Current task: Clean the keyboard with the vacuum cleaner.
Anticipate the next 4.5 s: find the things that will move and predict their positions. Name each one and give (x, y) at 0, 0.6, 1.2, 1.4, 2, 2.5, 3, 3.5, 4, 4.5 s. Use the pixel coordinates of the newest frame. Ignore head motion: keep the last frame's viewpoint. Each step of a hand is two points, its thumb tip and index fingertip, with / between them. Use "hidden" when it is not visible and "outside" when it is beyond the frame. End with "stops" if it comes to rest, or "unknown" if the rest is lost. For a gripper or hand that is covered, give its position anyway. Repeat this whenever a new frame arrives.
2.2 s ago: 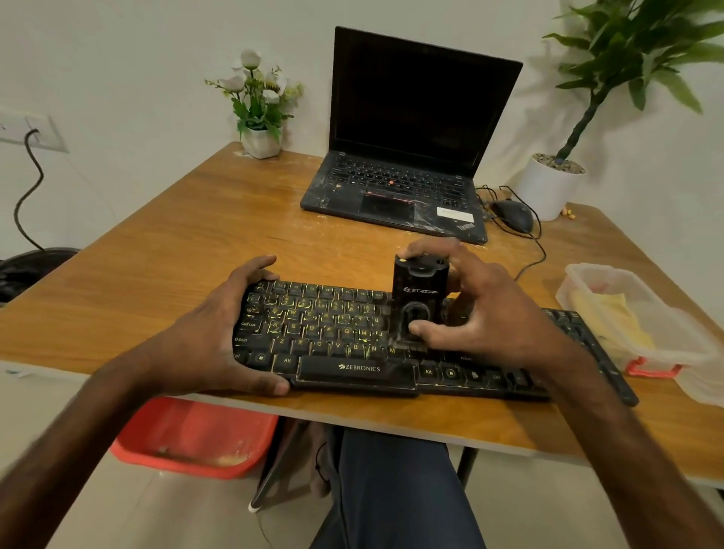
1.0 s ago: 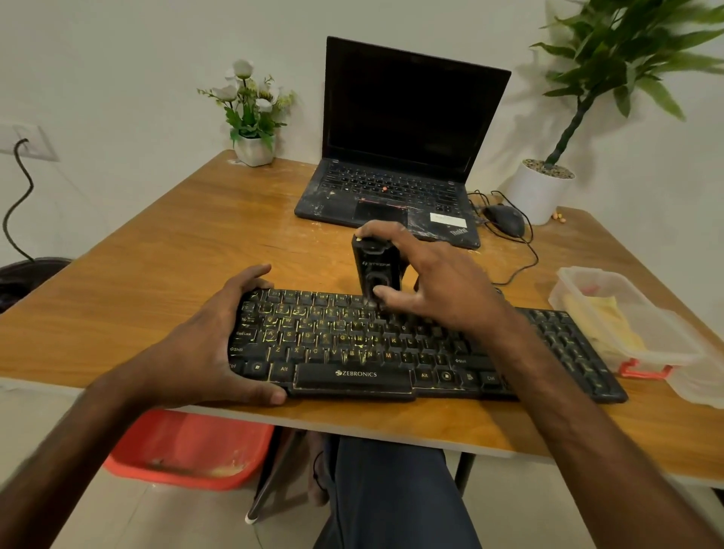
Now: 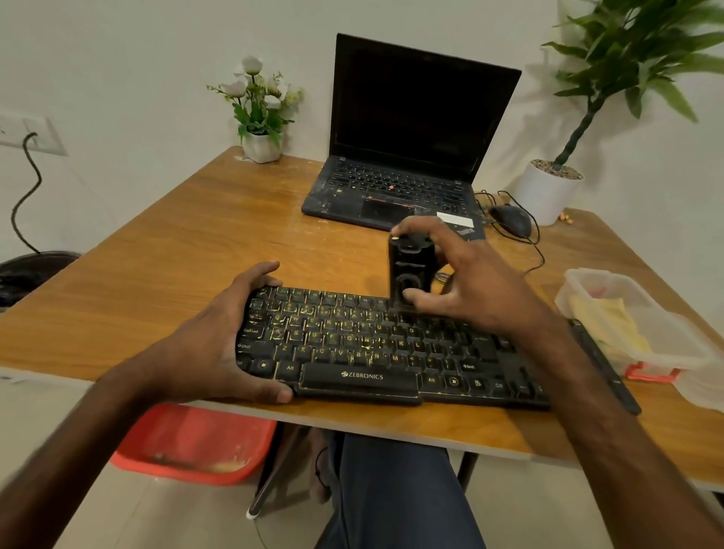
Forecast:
small black handheld keyboard cleaner: (412, 272) (378, 269) (374, 264) (355, 270) (352, 270) (347, 271) (363, 268) (382, 263) (425, 269) (414, 270)
right hand: (406, 292)/(401, 224) (374, 287)/(369, 224) (368, 283)/(365, 217) (353, 291)/(347, 227) (348, 288)/(342, 221) (346, 293)/(331, 227) (363, 286)/(347, 220) (382, 282)/(365, 216) (422, 291)/(411, 226) (413, 293)/(403, 226)

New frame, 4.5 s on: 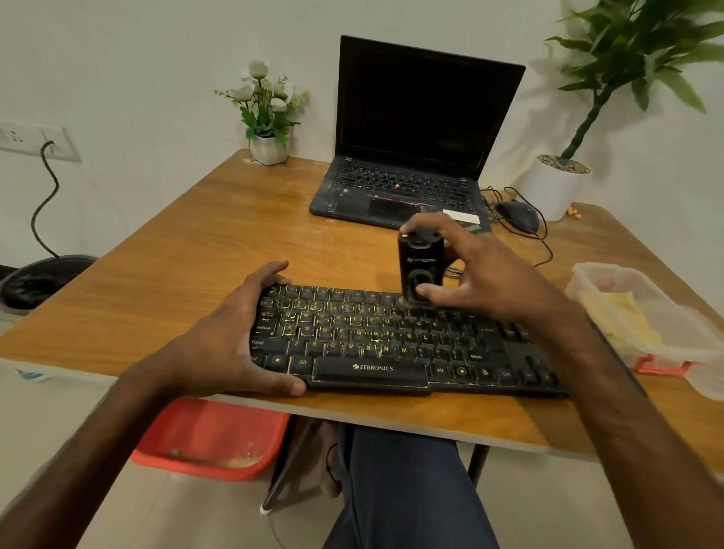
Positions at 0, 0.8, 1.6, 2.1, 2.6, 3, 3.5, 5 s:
small black handheld keyboard cleaner: (421, 266) (405, 322) (367, 323) (368, 322) (366, 316) (362, 311) (383, 312) (373, 311)
right hand: (420, 289)/(410, 223) (401, 342)/(388, 272) (362, 347)/(361, 277) (364, 345)/(361, 274) (361, 341)/(354, 266) (359, 335)/(349, 261) (384, 337)/(354, 264) (367, 337)/(370, 263)

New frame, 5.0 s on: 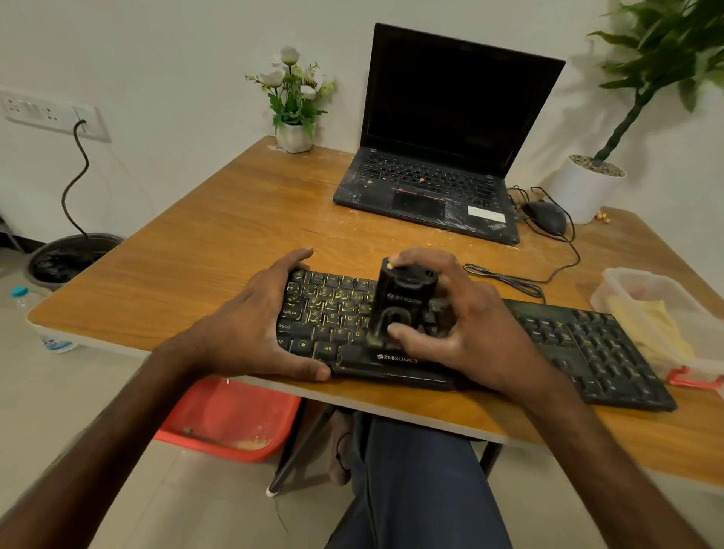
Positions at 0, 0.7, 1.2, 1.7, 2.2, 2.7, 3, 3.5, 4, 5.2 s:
small black handheld keyboard cleaner: (402, 303) (376, 298) (372, 306) (374, 302) (391, 300) (407, 302) (401, 302) (346, 299) (299, 301) (309, 285)
left hand: (326, 381)/(315, 246) (323, 380)/(313, 246) (324, 379)/(314, 245) (304, 383)/(304, 240) (313, 383)/(309, 242) (315, 383)/(311, 242) (318, 383)/(312, 243) (312, 379)/(307, 238) (292, 383)/(303, 251) (296, 379)/(298, 243)
right hand: (393, 328)/(401, 255) (370, 316)/(367, 245) (365, 332)/(361, 256) (370, 329)/(365, 251) (387, 329)/(381, 252) (402, 329)/(395, 253) (398, 329)/(390, 255) (344, 322)/(334, 245) (299, 319)/(285, 252) (307, 305)/(299, 233)

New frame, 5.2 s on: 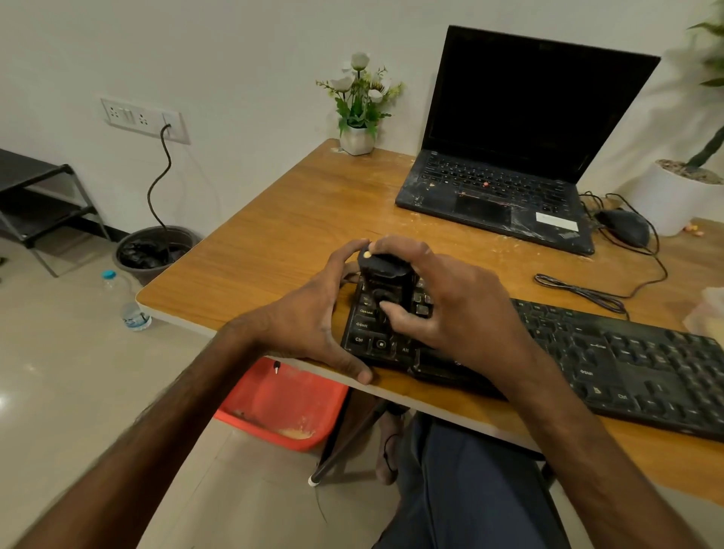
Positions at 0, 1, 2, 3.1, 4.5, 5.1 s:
small black handheld keyboard cleaner: (388, 286) (385, 271) (438, 280) (406, 282) (516, 277) (521, 295)
left hand: (364, 375)/(369, 244) (372, 380)/(375, 245) (367, 384)/(377, 242) (387, 379)/(383, 246) (405, 386)/(392, 248) (429, 385)/(406, 249)
right hand: (383, 305)/(383, 236) (376, 294)/(382, 221) (433, 306)/(430, 231) (393, 301)/(411, 231) (493, 300)/(527, 231) (496, 315)/(536, 251)

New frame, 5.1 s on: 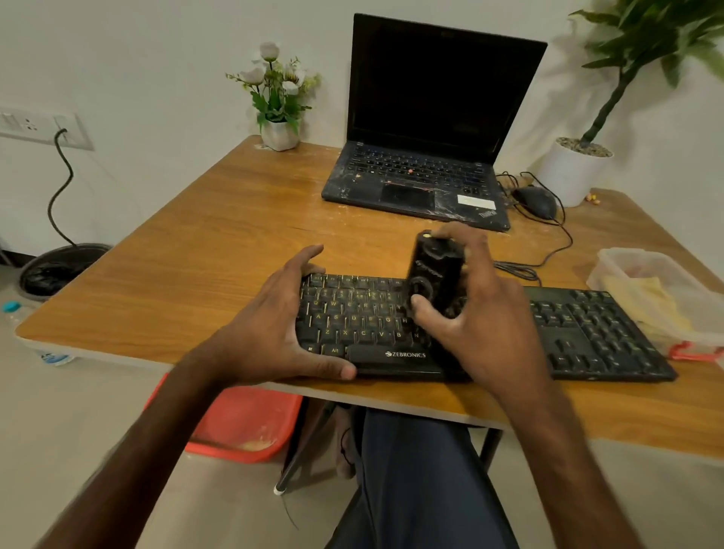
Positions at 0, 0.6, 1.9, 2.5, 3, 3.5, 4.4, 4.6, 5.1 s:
small black handheld keyboard cleaner: (433, 276) (423, 282) (429, 287) (406, 274) (408, 255) (406, 295) (378, 262) stops
left hand: (352, 377)/(324, 242) (342, 383)/(327, 244) (343, 384)/(324, 240) (329, 389)/(306, 240) stops
right hand: (414, 298)/(441, 231) (403, 308)/(439, 240) (415, 318)/(439, 247) (399, 298)/(408, 228) (401, 280)/(408, 212) (398, 324)/(405, 248) (378, 286)/(369, 217) stops

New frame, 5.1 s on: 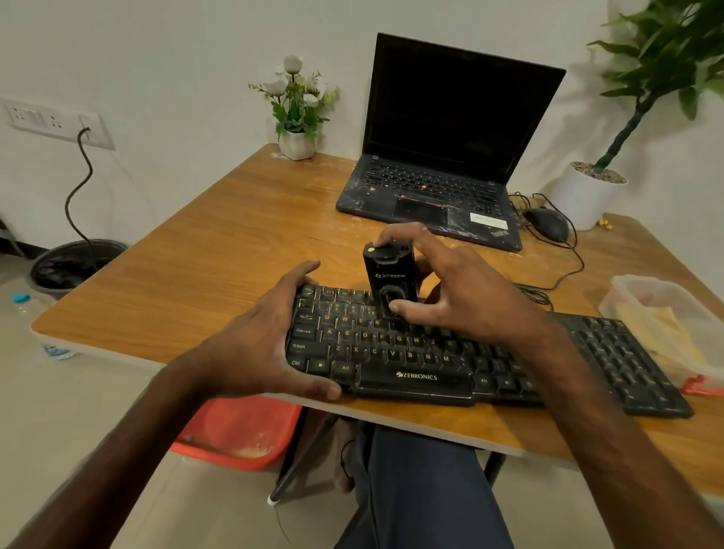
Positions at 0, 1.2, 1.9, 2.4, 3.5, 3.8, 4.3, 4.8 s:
small black handheld keyboard cleaner: (391, 281) (380, 271) (370, 280) (357, 264) (331, 256) (318, 266) (309, 256) (312, 253)
left hand: (338, 401)/(323, 254) (339, 401)/(323, 255) (340, 401)/(324, 255) (341, 401)/(323, 254) (335, 395)/(312, 243) (335, 393)/(314, 243) (329, 388)/(289, 228) (330, 390)/(290, 228)
right hand: (392, 303)/(384, 235) (380, 294)/(372, 225) (365, 306)/(363, 231) (353, 291)/(348, 220) (328, 281)/(323, 212) (317, 291)/(313, 218) (305, 281)/(302, 213) (308, 276)/(305, 208)

